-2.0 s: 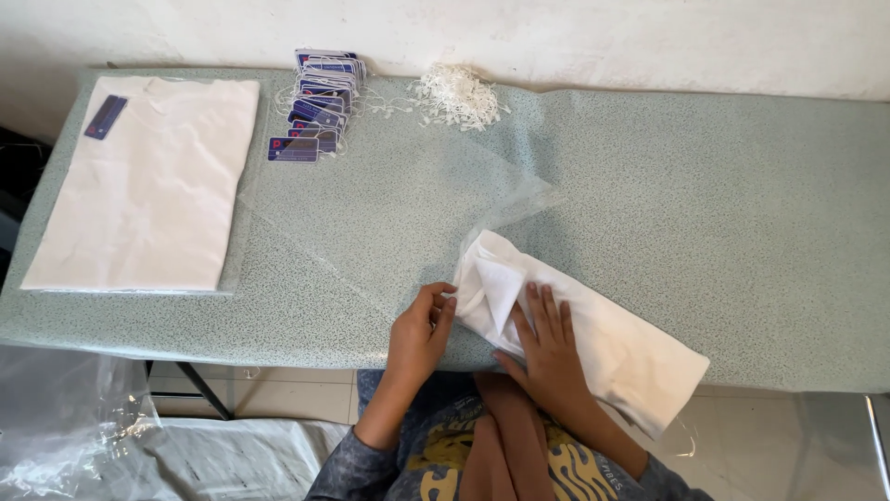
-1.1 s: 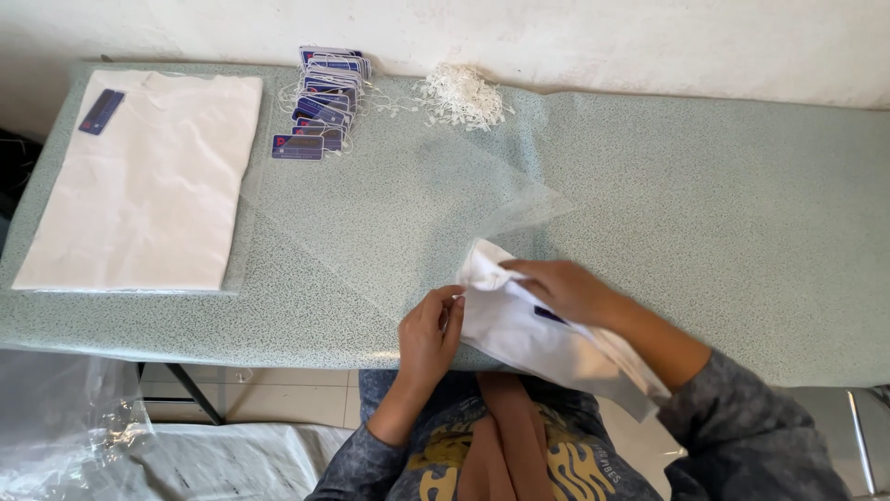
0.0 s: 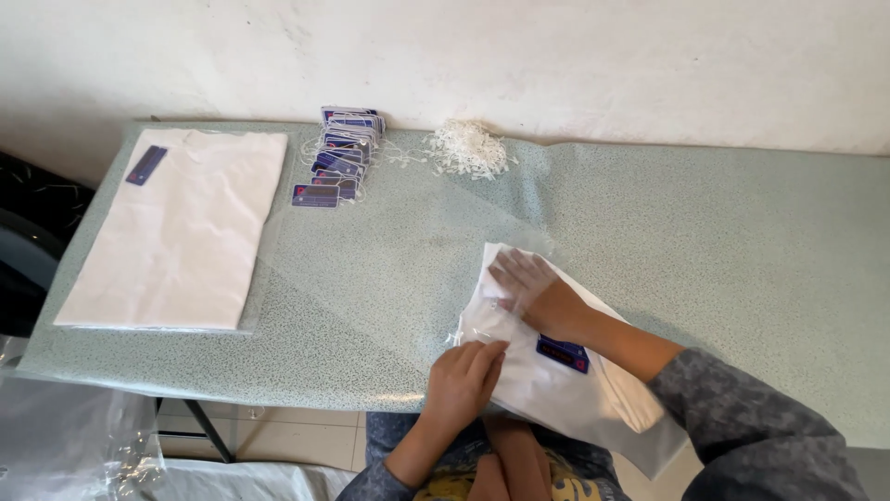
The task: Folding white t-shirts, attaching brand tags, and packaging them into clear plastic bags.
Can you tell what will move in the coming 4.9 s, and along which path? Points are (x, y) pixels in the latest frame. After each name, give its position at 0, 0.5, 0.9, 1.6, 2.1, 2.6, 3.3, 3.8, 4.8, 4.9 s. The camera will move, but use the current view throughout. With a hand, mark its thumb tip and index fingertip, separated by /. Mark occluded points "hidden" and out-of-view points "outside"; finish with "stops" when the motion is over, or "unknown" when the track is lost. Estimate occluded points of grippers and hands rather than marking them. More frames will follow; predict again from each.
folded white t-shirt with tag: (567, 355) (560, 339) (563, 345) (589, 340) (574, 334) (540, 319) (515, 320) (501, 313) (532, 333) (530, 334)
clear plastic bag: (406, 264) (404, 267) (401, 273) (400, 268) (404, 263) (396, 280) (394, 287) (383, 287) (417, 285) (417, 286)
left hand: (500, 354)/(503, 345) (515, 394)/(507, 369) (496, 380)/(500, 363) (490, 380)/(490, 381) (506, 385)/(503, 389) (501, 378)/(498, 382) (491, 377)/(493, 344) (499, 377)/(490, 334) (501, 410)/(515, 376) (500, 407)/(520, 380)
right hand: (498, 301)/(490, 265) (554, 349)/(539, 304) (626, 413)/(611, 360) (571, 385)/(563, 329) (541, 379)/(534, 318) (511, 369)/(496, 311) (496, 361)/(480, 305) (496, 353)/(480, 294) (531, 388)/(536, 333) (528, 388)/(529, 336)

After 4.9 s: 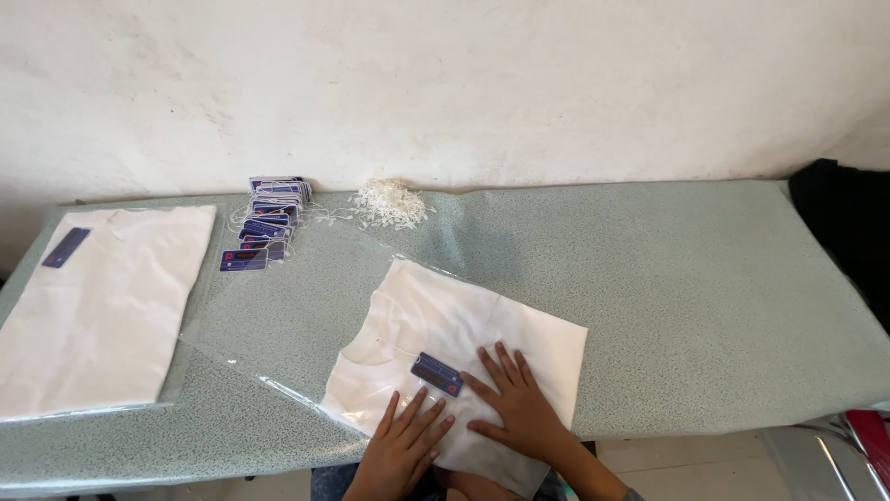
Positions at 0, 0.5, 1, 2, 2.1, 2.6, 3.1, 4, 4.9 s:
folded white t-shirt with tag: (462, 372) (463, 370) (461, 371) (425, 346) (427, 346) (411, 350) (403, 347) (363, 325) (367, 318)
clear plastic bag: (348, 338) (354, 340) (351, 343) (347, 328) (350, 326) (342, 330) (353, 329) (342, 323) (369, 322)
left hand: (440, 449)/(455, 418) (451, 484)/(450, 425) (489, 399)/(482, 353) (462, 364)/(466, 335) (463, 356)/(463, 319) (489, 357)/(472, 329) (439, 334)/(435, 305) (406, 381)/(396, 325) (521, 383)/(513, 334)
right hand: (466, 425)/(461, 373) (468, 421)/(469, 363) (472, 418)/(469, 364) (428, 393)/(420, 341) (436, 400)/(428, 346) (437, 390)/(419, 340) (415, 382)/(410, 332) (383, 385)/(369, 329) (370, 378)/(362, 326)

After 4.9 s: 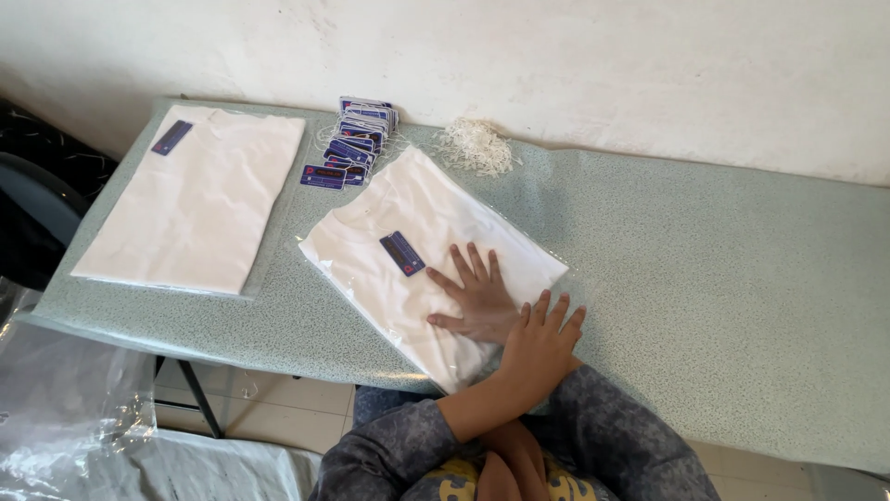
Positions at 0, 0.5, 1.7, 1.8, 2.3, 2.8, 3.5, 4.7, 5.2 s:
folded white t-shirt with tag: (432, 260) (435, 269) (429, 261) (428, 262) (455, 290) (686, 218) (563, 272) stops
clear plastic bag: (435, 264) (438, 273) (431, 266) (431, 267) (458, 297) (688, 228) (564, 278) stops
left hand: (578, 358)/(581, 307) (378, 266)/(350, 243) (489, 415)/(494, 364) (488, 411)/(495, 363) (466, 433)/(464, 397) (478, 399)/(484, 387) (472, 389)/(472, 361) (510, 409)/(495, 352) (457, 361)/(466, 337)
right hand: (428, 319)/(427, 267) (486, 351)/(486, 298) (587, 348)/(582, 349) (575, 292)/(575, 281) (511, 265)/(495, 245) (630, 225)/(629, 174) (599, 438)/(588, 405) (563, 427)/(597, 385) (614, 424)/(614, 405)

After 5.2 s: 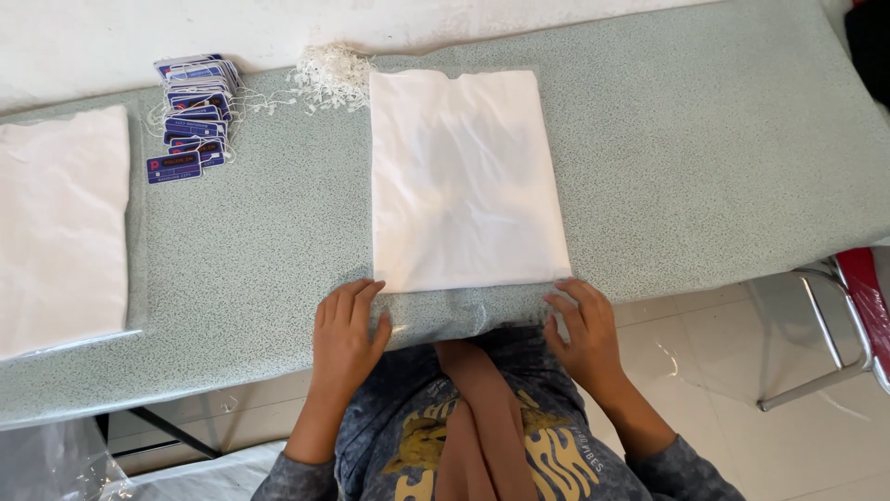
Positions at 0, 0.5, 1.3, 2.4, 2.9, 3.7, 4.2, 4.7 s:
left hand: (384, 309)/(382, 283) (400, 306)/(403, 265) (381, 285)/(385, 283) (404, 335)/(402, 323) (395, 312)/(390, 315) (401, 311)/(401, 292) (480, 301)/(462, 274) (409, 313)/(375, 292)
right hand: (551, 313)/(545, 296) (530, 304)/(524, 270) (530, 312)/(528, 282) (579, 300)/(576, 288) (583, 273)/(582, 271) (492, 288)/(480, 279) (491, 276)/(487, 270) (586, 254)/(584, 254)

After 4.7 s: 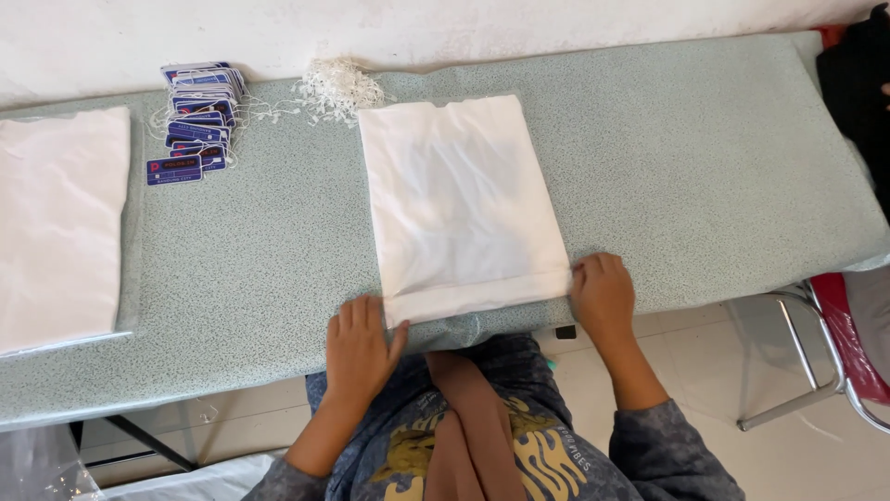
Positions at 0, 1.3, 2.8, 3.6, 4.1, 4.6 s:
folded white t-shirt with tag: (463, 206) (463, 203) (433, 252) (389, 238) (401, 252) (402, 258)
clear plastic bag: (463, 206) (465, 204) (435, 252) (390, 238) (401, 253) (403, 258)
left hand: (408, 325)/(376, 302) (374, 323)/(372, 302) (401, 372)/(358, 331) (313, 365)/(308, 358) (266, 355)/(240, 336) (312, 370)/(281, 346)
right hand: (581, 271)/(579, 271) (416, 293)/(400, 270) (503, 189)/(488, 176) (353, 83)/(350, 82) (464, 60)/(454, 36) (358, 141)/(339, 97)

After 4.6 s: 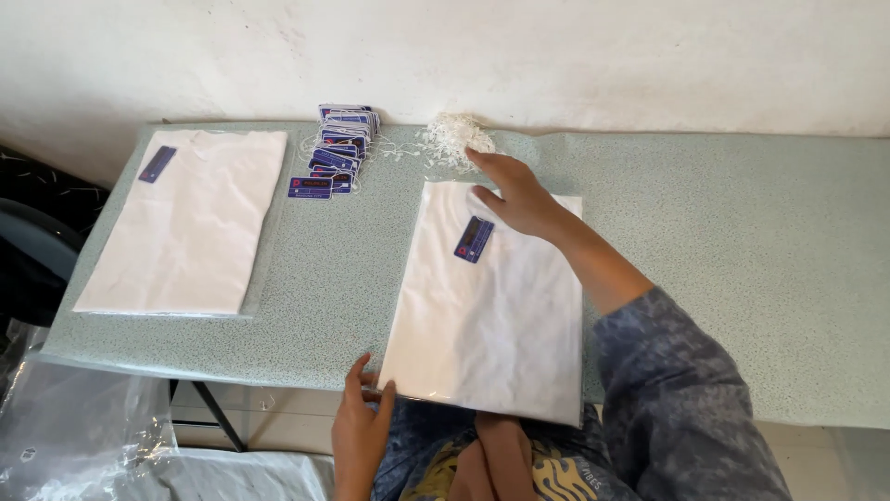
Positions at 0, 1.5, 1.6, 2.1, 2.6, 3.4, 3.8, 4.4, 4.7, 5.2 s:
folded white t-shirt with tag: (489, 299) (495, 298) (495, 298) (495, 295) (493, 292) (446, 314) (459, 322) (490, 343) (464, 335) (381, 318)
clear plastic bag: (489, 299) (495, 298) (495, 298) (495, 295) (493, 292) (446, 314) (459, 322) (490, 343) (464, 335) (381, 318)
left hand: (391, 387)/(367, 357) (389, 415)/(405, 434) (429, 429)/(446, 424) (464, 394)/(485, 399) (475, 389)/(495, 396) (359, 375)/(338, 357) (364, 371)/(340, 349) (390, 375)/(365, 341) (367, 382)/(342, 349) (284, 389)/(269, 361)
right hand: (476, 189)/(468, 150) (655, 274)/(662, 252) (636, 287)/(644, 262) (644, 296)/(643, 274) (652, 294)/(643, 273) (513, 244)/(519, 228) (550, 277)/(552, 244) (603, 346)/(595, 302) (590, 338)/(575, 291) (495, 259)/(467, 221)

